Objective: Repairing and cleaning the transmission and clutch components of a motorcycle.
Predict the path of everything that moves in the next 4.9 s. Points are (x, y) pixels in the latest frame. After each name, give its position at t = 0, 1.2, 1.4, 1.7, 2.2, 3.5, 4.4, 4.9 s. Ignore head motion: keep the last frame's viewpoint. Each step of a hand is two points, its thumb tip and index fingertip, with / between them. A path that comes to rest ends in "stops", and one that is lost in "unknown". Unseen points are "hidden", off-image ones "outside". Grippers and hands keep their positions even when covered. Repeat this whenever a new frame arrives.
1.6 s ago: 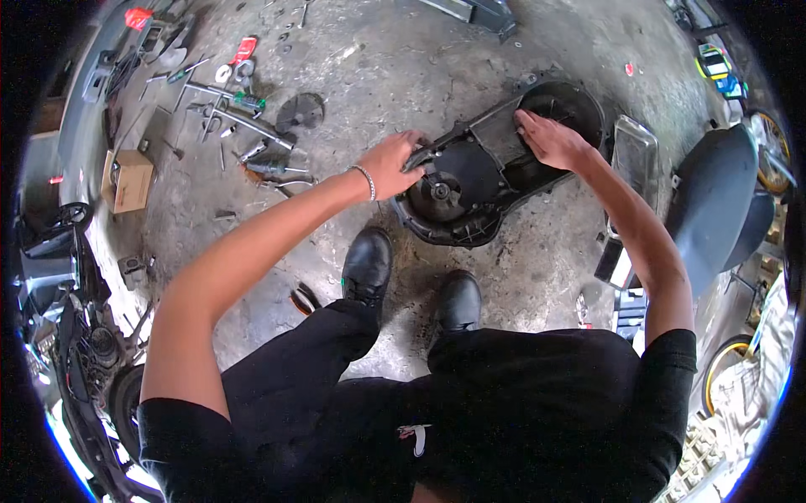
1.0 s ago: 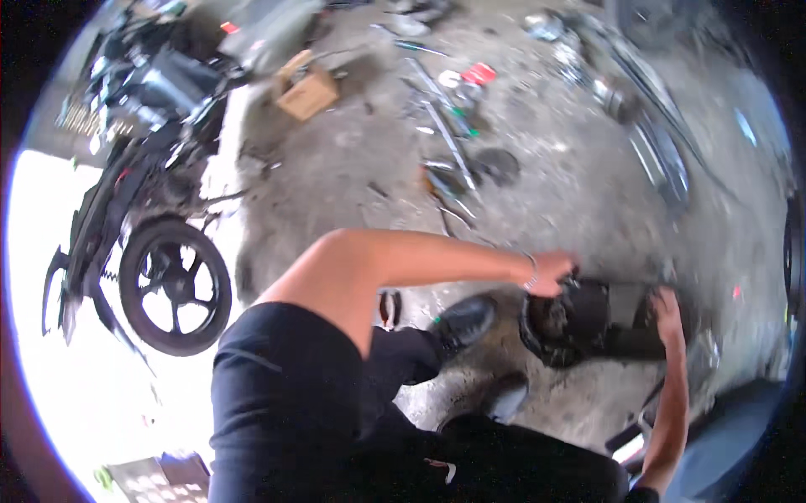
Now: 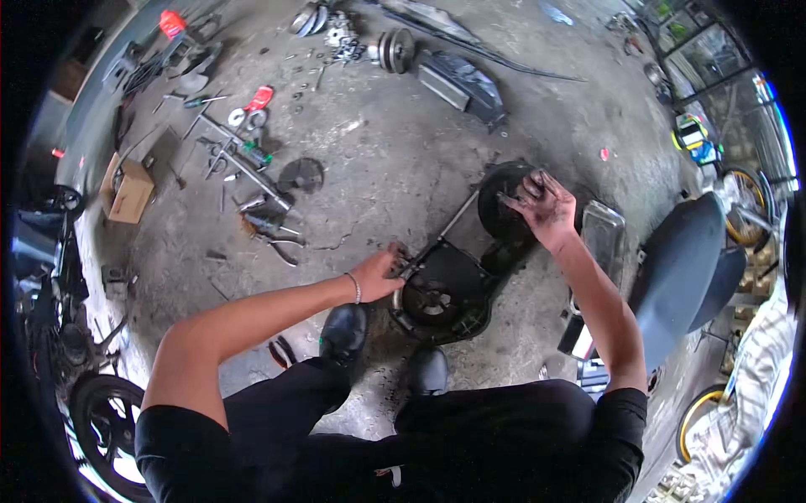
black CVT transmission cover: (469, 255) (467, 237) (467, 237) (467, 237) (467, 237) (465, 236) (447, 234) (431, 235)
left hand: (398, 283)/(403, 248) (474, 229)/(466, 256) (477, 217)/(471, 250) (413, 159)/(415, 151) (501, 153)/(493, 145) (507, 157)/(501, 153) (444, 140)/(428, 132) (433, 126)/(416, 119)
right hand: (544, 177)/(543, 184) (472, 314)/(473, 309) (477, 328)/(474, 324) (527, 318)/(527, 315) (620, 367)/(629, 355) (575, 398)/(582, 386) (582, 350)/(592, 332) (558, 347)/(568, 337)

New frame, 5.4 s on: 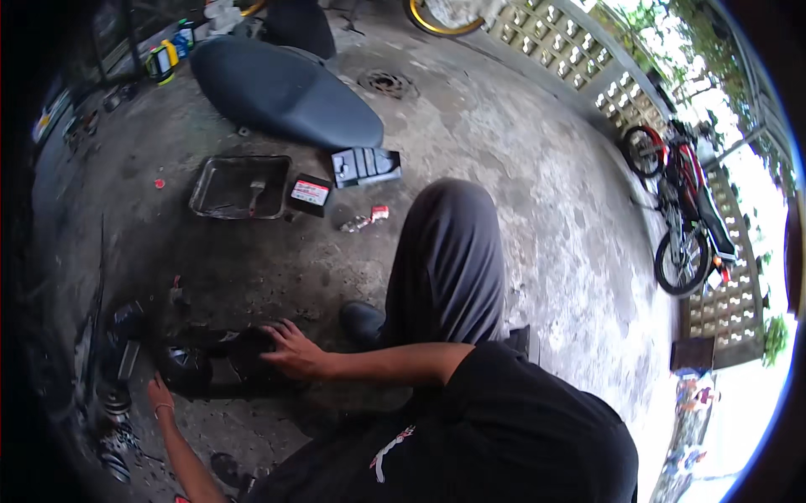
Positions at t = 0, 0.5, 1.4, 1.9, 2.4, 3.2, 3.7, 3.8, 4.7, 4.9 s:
black CVT transmission cover: (229, 362) (231, 360) (227, 346) stops
left hand: (172, 356)/(167, 360) (176, 373)/(169, 368) (169, 359)/(171, 354) (223, 331)/(203, 320) (232, 337)/(209, 326) (237, 334)/(207, 322) (238, 334)/(205, 324) (237, 329)/(205, 319) (222, 326)/(205, 327) (208, 316)/(195, 321)
right hand: (273, 356)/(262, 349) (261, 334)/(258, 316) (283, 303)/(282, 294) (277, 288)/(275, 279) (281, 286)/(276, 279) (277, 293)/(270, 284) (282, 263)/(279, 259) (284, 257)/(279, 257) (274, 222)/(272, 218) (276, 232)/(272, 227)

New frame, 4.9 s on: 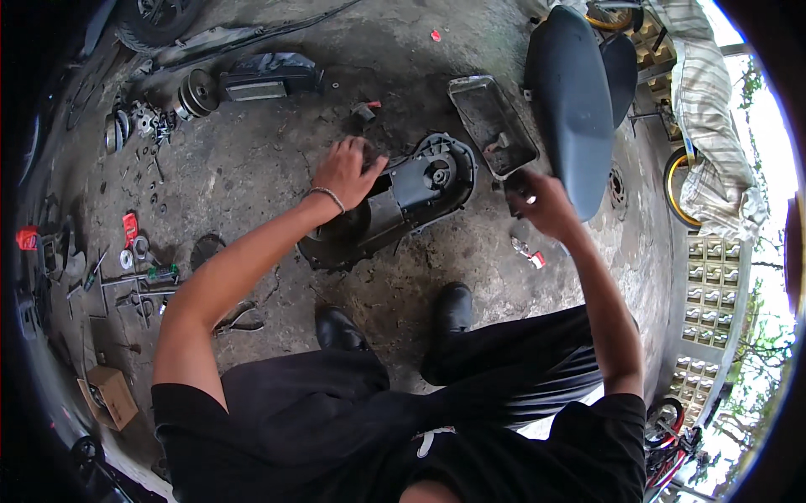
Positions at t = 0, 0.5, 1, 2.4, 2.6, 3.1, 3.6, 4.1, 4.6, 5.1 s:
left hand: (382, 163)/(363, 149) (393, 152)/(380, 144) (399, 155)/(386, 148) (405, 162)/(390, 151) (405, 164)/(389, 151) (397, 161)/(399, 151) (427, 186)/(439, 147) (412, 180)/(425, 141) (390, 181)/(397, 143) (348, 163)/(349, 157)
right hand: (515, 199)/(513, 191) (445, 213)/(444, 182) (457, 212)/(452, 184) (452, 189)/(444, 186) (449, 189)/(444, 181) (456, 191)/(445, 165) (461, 188)/(439, 155) (461, 188)/(427, 151) (440, 192)/(426, 162) (547, 29)/(528, 14)

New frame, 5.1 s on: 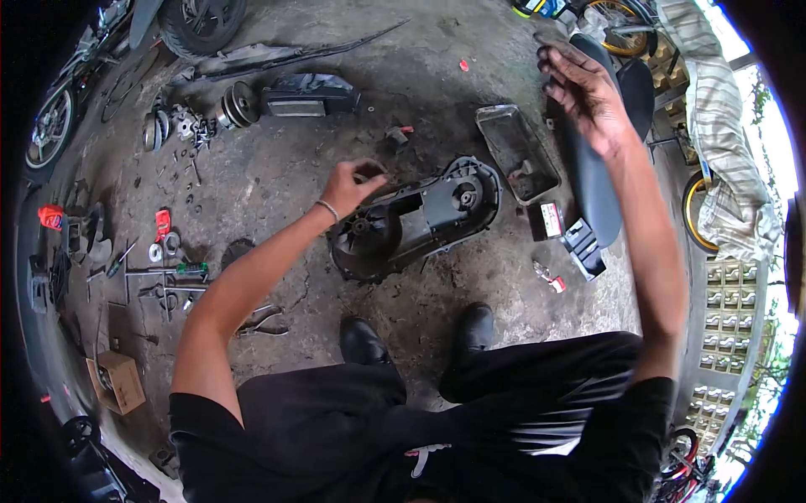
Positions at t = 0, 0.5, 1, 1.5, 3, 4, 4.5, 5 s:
black CVT transmission cover: (414, 220) (414, 220) (427, 214) (430, 210) (421, 215) stops
left hand: (381, 180)/(381, 175) (325, 192)/(325, 188) (379, 187)/(366, 176) (376, 185)/(367, 176) (397, 185)/(367, 180) stops
right hand: (558, 56)/(542, 42) (512, 201)/(511, 196) (476, 222)/(476, 216) (479, 215)/(479, 206) (481, 212)/(480, 212) (454, 246)/(458, 240) (453, 247)/(460, 242) (450, 209)/(452, 218)

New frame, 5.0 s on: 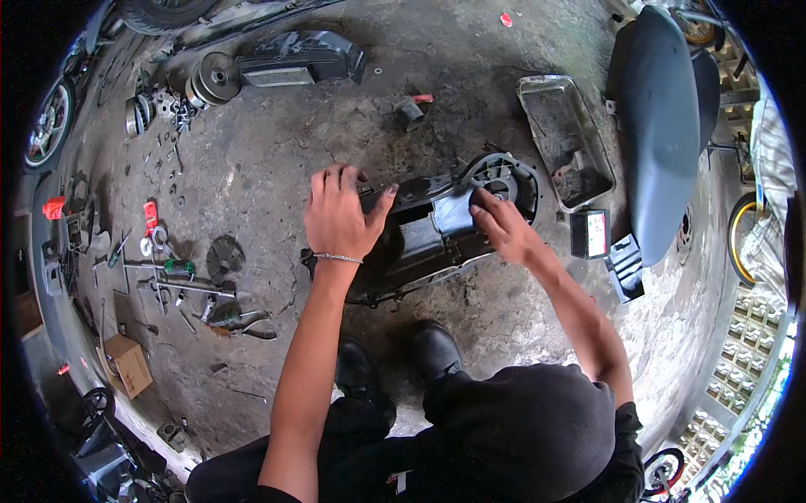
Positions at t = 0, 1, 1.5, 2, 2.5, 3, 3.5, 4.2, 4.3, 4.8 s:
black CVT transmission cover: (429, 228) (437, 220) (440, 211) (447, 222) (447, 222) (436, 212) stops
right hand: (472, 215)/(475, 223) (547, 191)/(528, 187) (549, 205)/(538, 189) (625, 252)/(604, 207) (598, 248)/(569, 227) (495, 224)/(495, 206) (498, 227)/(495, 206) (486, 224)/(468, 190) (486, 221)/(471, 189) (508, 153)/(491, 153)

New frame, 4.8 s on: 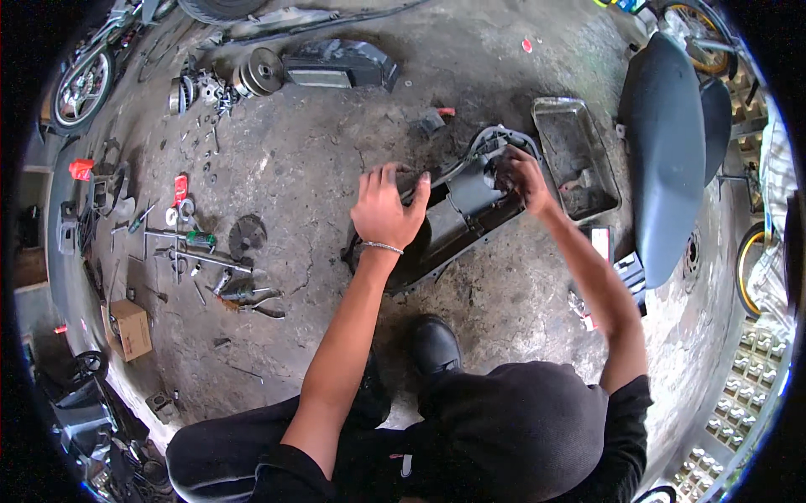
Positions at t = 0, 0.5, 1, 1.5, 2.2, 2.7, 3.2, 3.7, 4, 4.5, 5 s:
left hand: (423, 180)/(400, 171) (408, 186)/(395, 178) (405, 184)/(393, 175) (401, 191)/(387, 181) (416, 189)/(395, 176) unknown
right hand: (512, 164)/(497, 164) (570, 211)/(563, 207) (454, 284)/(449, 275) (484, 266)/(476, 256) (517, 174)/(518, 171) (518, 179)/(517, 174) (513, 174)/(512, 168) (511, 171)/(514, 167) (513, 170)/(518, 166) (519, 173)/(523, 169) (519, 179)/(520, 181)

